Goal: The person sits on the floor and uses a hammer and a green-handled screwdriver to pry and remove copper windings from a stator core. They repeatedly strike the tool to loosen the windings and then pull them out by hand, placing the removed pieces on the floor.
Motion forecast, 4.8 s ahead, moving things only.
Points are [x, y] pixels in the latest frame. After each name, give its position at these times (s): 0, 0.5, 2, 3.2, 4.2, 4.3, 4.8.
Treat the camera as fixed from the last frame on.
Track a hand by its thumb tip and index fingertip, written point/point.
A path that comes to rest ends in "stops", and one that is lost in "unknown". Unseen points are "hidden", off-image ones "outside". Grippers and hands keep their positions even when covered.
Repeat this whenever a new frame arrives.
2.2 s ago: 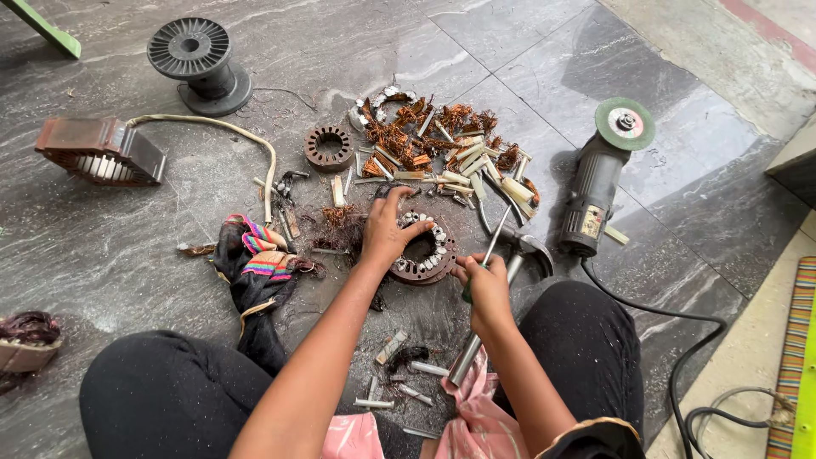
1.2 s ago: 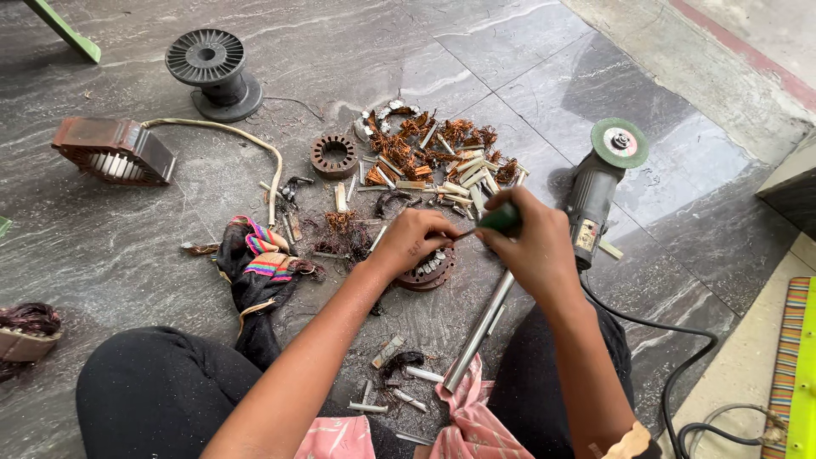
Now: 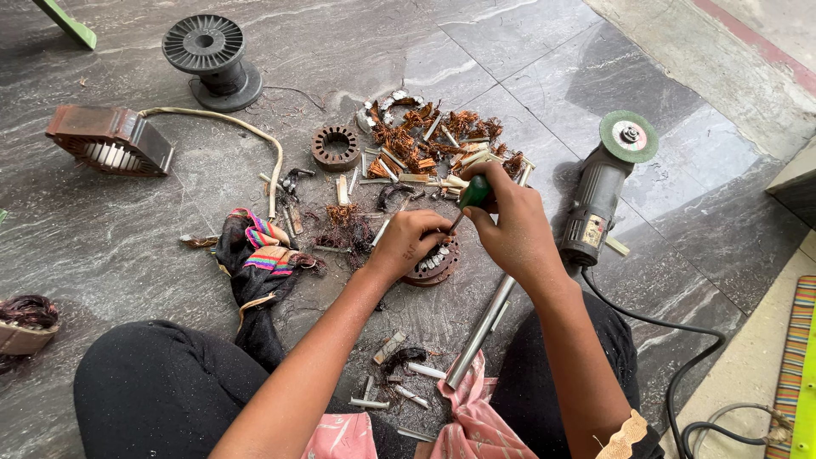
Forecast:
green-handled screwdriver: [469, 200] [471, 201] [476, 201] [486, 224] [479, 230] [472, 233] [483, 231]
steel claw hammer: [496, 301] [496, 301] [496, 301] [608, 283] [619, 259] [572, 285] [591, 271]
left hand: [447, 237]/[452, 228] [447, 237]/[454, 227] [469, 224]/[471, 221] [483, 249]/[488, 246] [475, 254]/[482, 249] stops
right hand: [466, 209]/[470, 177] [466, 212]/[472, 183] [478, 223]/[489, 188] [665, 364]/[668, 271] [658, 343]/[657, 260] [595, 349]/[589, 268] [618, 331]/[616, 259]

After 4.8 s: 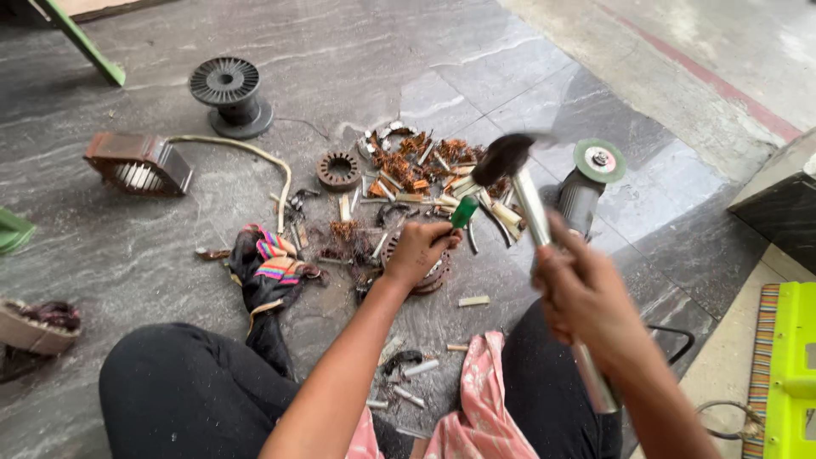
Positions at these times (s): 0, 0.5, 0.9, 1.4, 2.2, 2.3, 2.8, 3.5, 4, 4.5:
green-handled screwdriver: [460, 218] [469, 224] [450, 212] [446, 215] [451, 211] [446, 215] [443, 221] [440, 227] [449, 230] [449, 228]
steel claw hammer: [542, 242] [517, 247] [514, 233] [522, 225] [532, 213] [509, 238] [530, 231] [571, 221] [515, 288] [508, 281]
left hand: [456, 237]/[460, 233] [460, 240]/[463, 242] [446, 232]/[451, 228] [444, 232]/[449, 227] [443, 229]/[448, 225] [440, 229]/[445, 224] [438, 235]/[445, 233] [443, 239]/[444, 238] [457, 231]/[457, 234] [471, 243]/[469, 246]
right hand: [542, 257]/[545, 216] [514, 255]/[512, 223] [515, 249]/[510, 216] [519, 233]/[516, 199] [520, 240]/[525, 206] [507, 243]/[509, 213] [530, 245]/[535, 209] [571, 249]/[578, 211] [516, 284]/[509, 279] [495, 284]/[500, 280]

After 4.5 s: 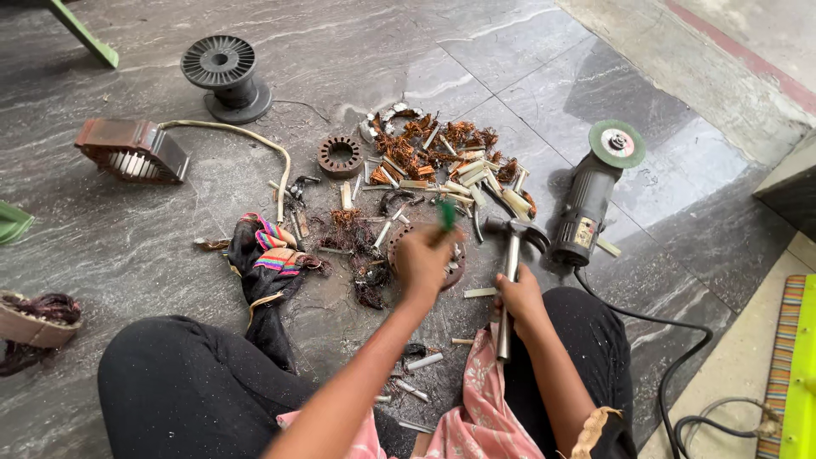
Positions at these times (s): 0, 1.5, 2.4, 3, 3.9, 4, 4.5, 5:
green-handled screwdriver: [446, 219] [414, 222] [418, 221] [405, 223] [389, 216] [381, 218] [366, 235] [418, 225]
rusty stator core with cut windings: [425, 256] [437, 253] [436, 253] [425, 239] [420, 238] [414, 238] [405, 252] [440, 225]
left hand: [470, 236]/[468, 239] [420, 246]/[407, 230] [436, 255]/[414, 231] [427, 237]/[425, 241] [424, 223]/[424, 220] [415, 224]/[416, 216] [403, 243]/[406, 231] [445, 237]/[438, 206]
right hand: [496, 277]/[502, 272] [473, 252]/[469, 256] [477, 236]/[462, 252] [461, 238]/[452, 230] [464, 241]/[464, 241] [479, 233]/[476, 234] [477, 230]/[464, 236] [480, 220]/[451, 222]

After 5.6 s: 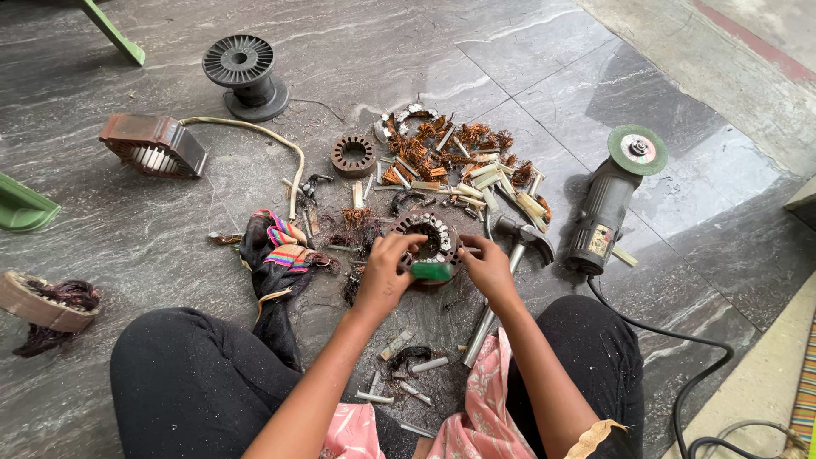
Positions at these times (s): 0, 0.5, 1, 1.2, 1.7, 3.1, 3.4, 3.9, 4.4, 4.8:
green-handled screwdriver: [423, 270] [424, 189] [431, 187] [427, 177] [434, 181] [439, 193] [438, 189] [439, 192] [450, 198] [461, 215]
left hand: [418, 267]/[427, 238] [428, 197]/[440, 192] [433, 191]/[447, 175] [429, 184]/[440, 162] [437, 186]/[447, 166] [448, 197]/[450, 194] [446, 192]/[448, 188] [450, 197]/[448, 187] [462, 207]/[460, 187] [454, 227]/[460, 211]
right hand: [458, 252]/[462, 236] [430, 294]/[459, 223] [422, 281]/[452, 214] [420, 279]/[450, 213] [423, 278]/[450, 213] [432, 278]/[454, 217] [430, 280]/[453, 218] [432, 278]/[453, 220] [432, 277]/[451, 220] [428, 283]/[452, 225]

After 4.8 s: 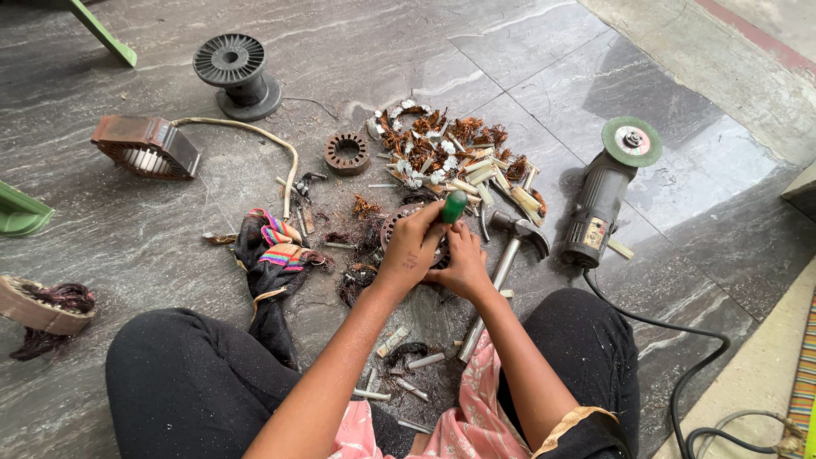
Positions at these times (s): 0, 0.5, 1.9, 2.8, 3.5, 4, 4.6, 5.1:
green-handled screwdriver: [451, 212] [441, 210] [449, 222] [438, 225] [439, 227] [439, 227] [439, 234] [437, 228]
left hand: [444, 223]/[450, 207] [442, 218]/[451, 208] [449, 233]/[455, 226] [432, 241]/[446, 236] [440, 243]/[451, 241] [443, 243]/[454, 244] [444, 249]/[454, 251] [441, 242]/[451, 241]
right hand: [422, 280]/[445, 222] [426, 269]/[444, 219] [494, 277]/[525, 267] [501, 263]/[499, 271] [501, 261]/[501, 266] [501, 258]/[498, 265] [498, 261]/[498, 267] [501, 252]/[501, 259]

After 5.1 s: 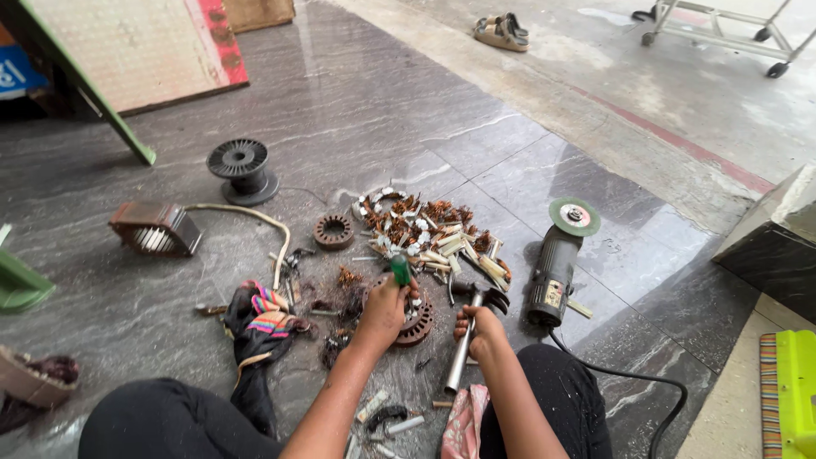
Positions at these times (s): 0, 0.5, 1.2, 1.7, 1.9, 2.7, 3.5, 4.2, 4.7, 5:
green-handled screwdriver: [400, 274] [406, 272] [421, 268] [417, 270] [411, 275] [410, 277] [411, 279] [421, 275] [406, 266] [416, 265]
steel claw hammer: [468, 328] [470, 325] [464, 304] [486, 294] [475, 302] [461, 309] [458, 306] [483, 300] [463, 305] [476, 293]
left hand: [404, 286]/[413, 286] [407, 285]/[418, 285] [419, 274]/[427, 281] [415, 284]/[421, 281] [410, 286]/[416, 281] [410, 287]/[416, 286] [408, 290]/[415, 289] [416, 288]/[420, 287] [407, 279]/[413, 280] [411, 278]/[416, 278]
right hand: [465, 306]/[465, 311] [466, 305]/[466, 310] [452, 308]/[466, 272] [474, 303]/[491, 258] [465, 314]/[478, 263] [453, 318]/[458, 271] [450, 315]/[456, 267] [470, 310]/[480, 257] [458, 318]/[460, 274] [474, 313]/[478, 268]

